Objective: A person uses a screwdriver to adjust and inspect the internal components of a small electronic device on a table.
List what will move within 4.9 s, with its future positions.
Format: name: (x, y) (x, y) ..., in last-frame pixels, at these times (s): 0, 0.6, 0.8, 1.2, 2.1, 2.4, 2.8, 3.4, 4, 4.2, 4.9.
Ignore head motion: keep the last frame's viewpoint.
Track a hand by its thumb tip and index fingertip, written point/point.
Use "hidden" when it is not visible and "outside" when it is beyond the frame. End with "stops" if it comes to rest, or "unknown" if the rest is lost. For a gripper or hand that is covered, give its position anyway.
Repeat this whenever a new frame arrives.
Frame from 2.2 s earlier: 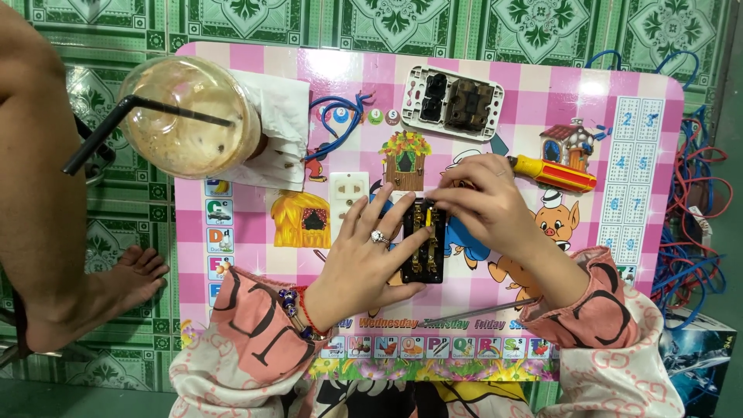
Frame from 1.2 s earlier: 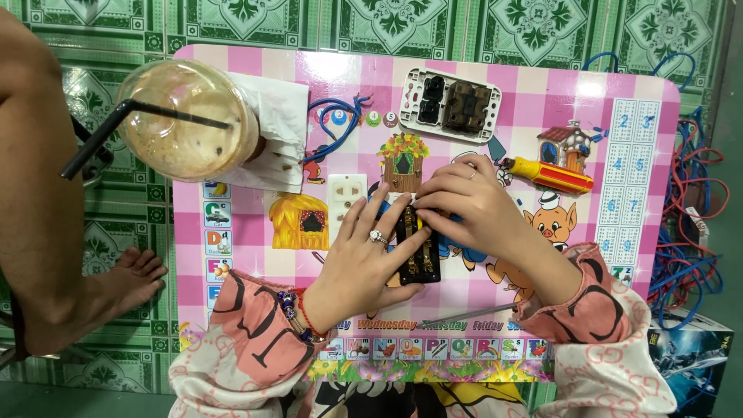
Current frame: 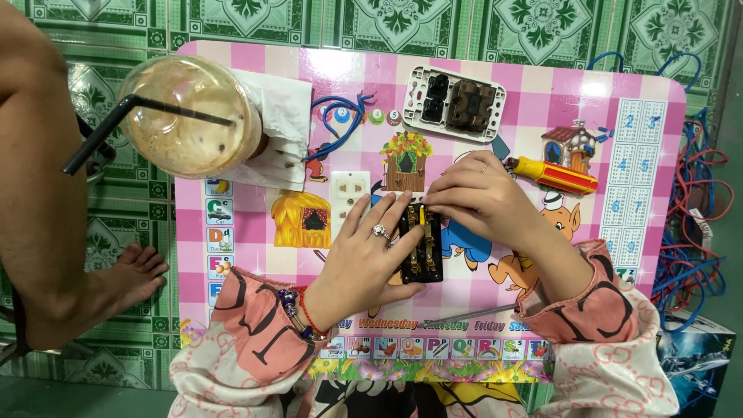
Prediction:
left hand: (422, 285)/(422, 226) (421, 283)/(423, 225) (422, 283)/(424, 225) (420, 283)/(428, 229) (422, 283)/(428, 226) (422, 283)/(429, 227) (422, 284)/(429, 227) (418, 291)/(421, 216) (294, 213)/(305, 212) (310, 234)/(318, 236) (330, 226)/(344, 228)
right hand: (427, 204)/(425, 203) (427, 201)/(425, 199) (425, 205)/(425, 203) (419, 199)/(421, 205) (431, 204)/(427, 205) (433, 204)/(426, 206) (435, 204)/(426, 204) (571, 194)/(558, 196) (583, 206)/(589, 194) (582, 200)/(588, 210) (604, 209)/(590, 220)

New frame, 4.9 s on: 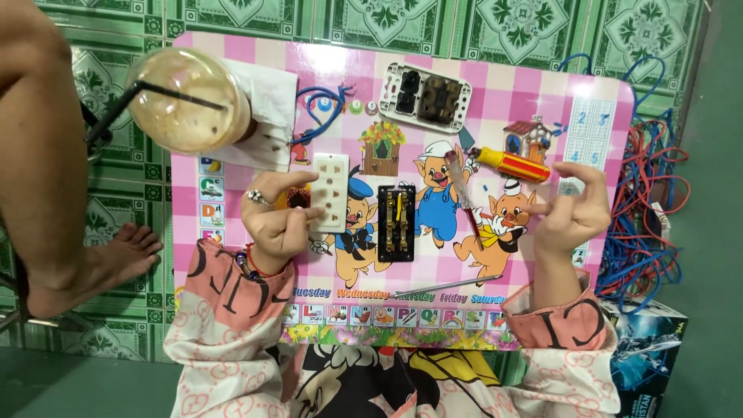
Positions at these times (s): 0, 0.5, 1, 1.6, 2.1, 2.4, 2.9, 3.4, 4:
yellow and red lighter: (511, 165) (511, 165) (504, 162) (536, 153) (535, 165) (614, 184) (616, 186) (614, 187) (550, 201)
thin metal rod: (448, 286) (448, 286) (448, 286) (448, 286) (448, 286) (448, 286) (448, 286) (444, 294) (434, 304)
left hand: (309, 207)/(321, 209) (369, 168)/(365, 161) (367, 174)/(364, 176) (357, 173)/(354, 176) (358, 182)/(361, 177) (364, 182)/(361, 178) (435, 279)/(446, 278) (434, 297)/(444, 275) (423, 309)/(439, 305)
right hand: (561, 198)/(547, 208) (572, 187)/(539, 185) (534, 179)/(527, 171) (547, 162)/(548, 148) (547, 174)/(563, 155) (651, 158)/(624, 160) (653, 158)/(627, 166) (653, 159)/(625, 166) (587, 187)/(564, 176)

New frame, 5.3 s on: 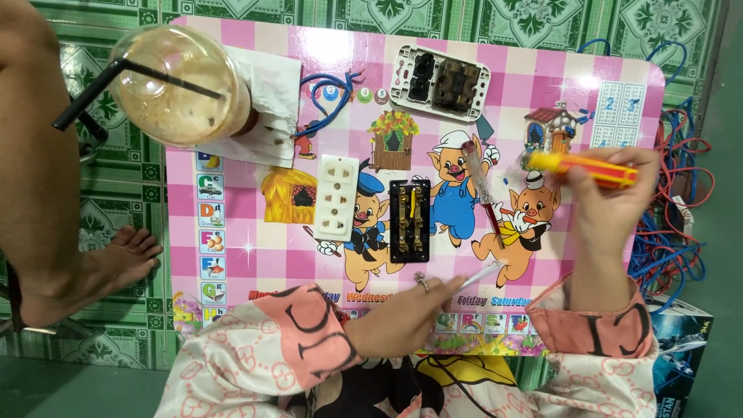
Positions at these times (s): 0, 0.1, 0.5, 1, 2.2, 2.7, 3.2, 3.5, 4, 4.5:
black socket base with brass contacts: (409, 221) (409, 221) (409, 221) (409, 221) (428, 251) (422, 246) (416, 237) stops
yellow and red lighter: (584, 170) (592, 161) (553, 164) (543, 161) stops
left hand: (426, 319)/(464, 280) (434, 325)/(468, 285) (439, 303)/(460, 278) (411, 275)/(438, 196) (423, 298)/(413, 231) (424, 289)/(420, 243) (426, 276)/(422, 225) (427, 279)/(416, 211) (422, 290)/(398, 197) (423, 282)/(404, 238)
right hand: (573, 175)/(618, 162) (575, 164)/(623, 154) (539, 171)/(561, 150) (531, 166)/(544, 149) (534, 162)/(540, 149) (534, 158)/(542, 145) (535, 159)/(542, 145) (537, 159)/(544, 145) (537, 163)/(543, 148) (532, 164)/(537, 145)

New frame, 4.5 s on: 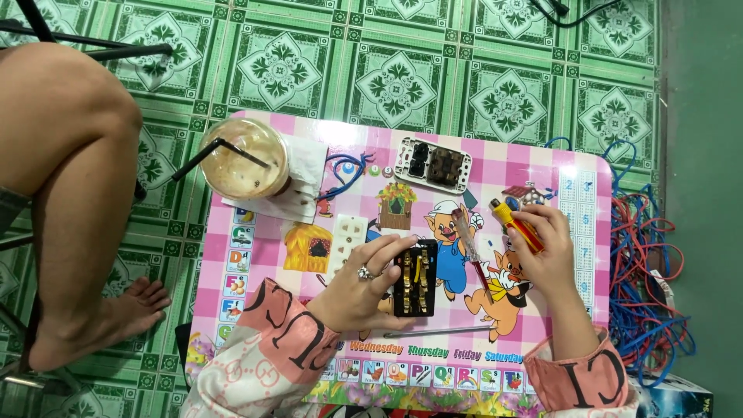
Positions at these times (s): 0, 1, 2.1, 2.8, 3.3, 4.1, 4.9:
black socket base with brass contacts: (414, 278) (418, 276) (428, 279) (429, 276) (430, 278) (410, 279) (408, 277)
left hand: (423, 320)/(406, 268) (425, 317)/(401, 261) (429, 320)/(395, 265) (430, 317)/(406, 267) (434, 322)/(403, 257) (403, 319)/(425, 239) (349, 195)/(347, 192)
right hand: (510, 229)/(513, 215) (454, 292)/(447, 259) (453, 299)/(446, 275) (454, 297)/(446, 275) (460, 296)/(448, 278) (443, 294)/(435, 281) (444, 295)/(432, 286)

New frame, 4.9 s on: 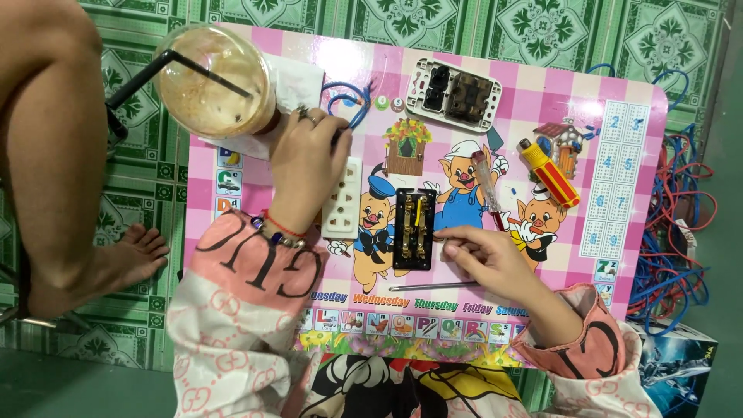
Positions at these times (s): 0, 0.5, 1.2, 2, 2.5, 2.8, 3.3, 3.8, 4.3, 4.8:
white socket cover: (341, 199) (341, 199) (341, 199) (341, 199) (341, 199) (340, 202) (341, 219) stops
long curved blue wire: (360, 115) (365, 123) (368, 113) (390, 113) stops
wavy blue wire: (359, 113) (359, 117) (360, 112) (365, 141) (365, 149) stops
short curved blue wire: (341, 84) (341, 84) (341, 84) (341, 84) (341, 84) (341, 84) (355, 92) (409, 38) hidden hidden
short hooked blue wire: (331, 102) (331, 102) (331, 102) (331, 102) (331, 102) (331, 102) (340, 103) (349, 105) (358, 106) (361, 167)
left hand: (347, 131)/(344, 127) (345, 147)/(345, 141) (336, 140)/(339, 131) (344, 161)/(347, 153) (386, 137)/(376, 127) (345, 233)/(358, 211) (337, 105)/(350, 92) (354, 84)/(357, 47) (379, 112)/(384, 105) (388, 178)/(387, 165)

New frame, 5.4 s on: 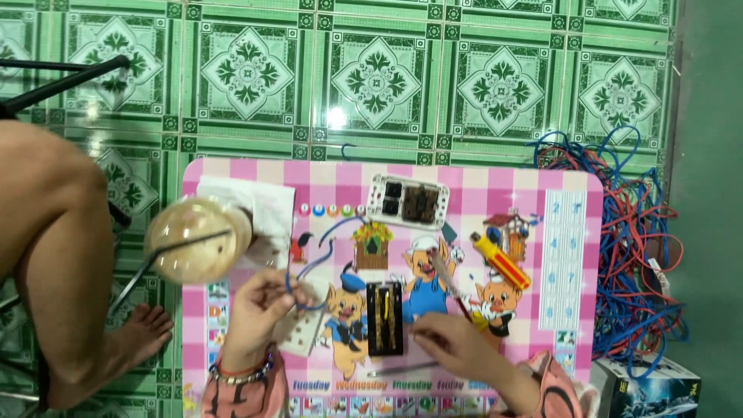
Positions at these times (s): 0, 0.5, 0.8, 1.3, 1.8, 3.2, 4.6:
wavy blue wire: (316, 262) (316, 262) (316, 262) (316, 262) (316, 262) (368, 313) (336, 247)
short hooked blue wire: (304, 305) (292, 343) (290, 348) (322, 307) (375, 353) hidden (324, 240)
left hand: (295, 302)/(293, 286) (281, 337)/(281, 328) (276, 341)/(280, 331) (309, 307)/(306, 292) (369, 335)/(370, 318) (367, 321)/(364, 310) (332, 244)/(317, 241)
right hand: (419, 341)/(407, 335) (411, 378)/(410, 373) (410, 381)/(413, 379) (432, 351)/(424, 347) (439, 340)/(430, 341) (430, 345)/(421, 346) outside

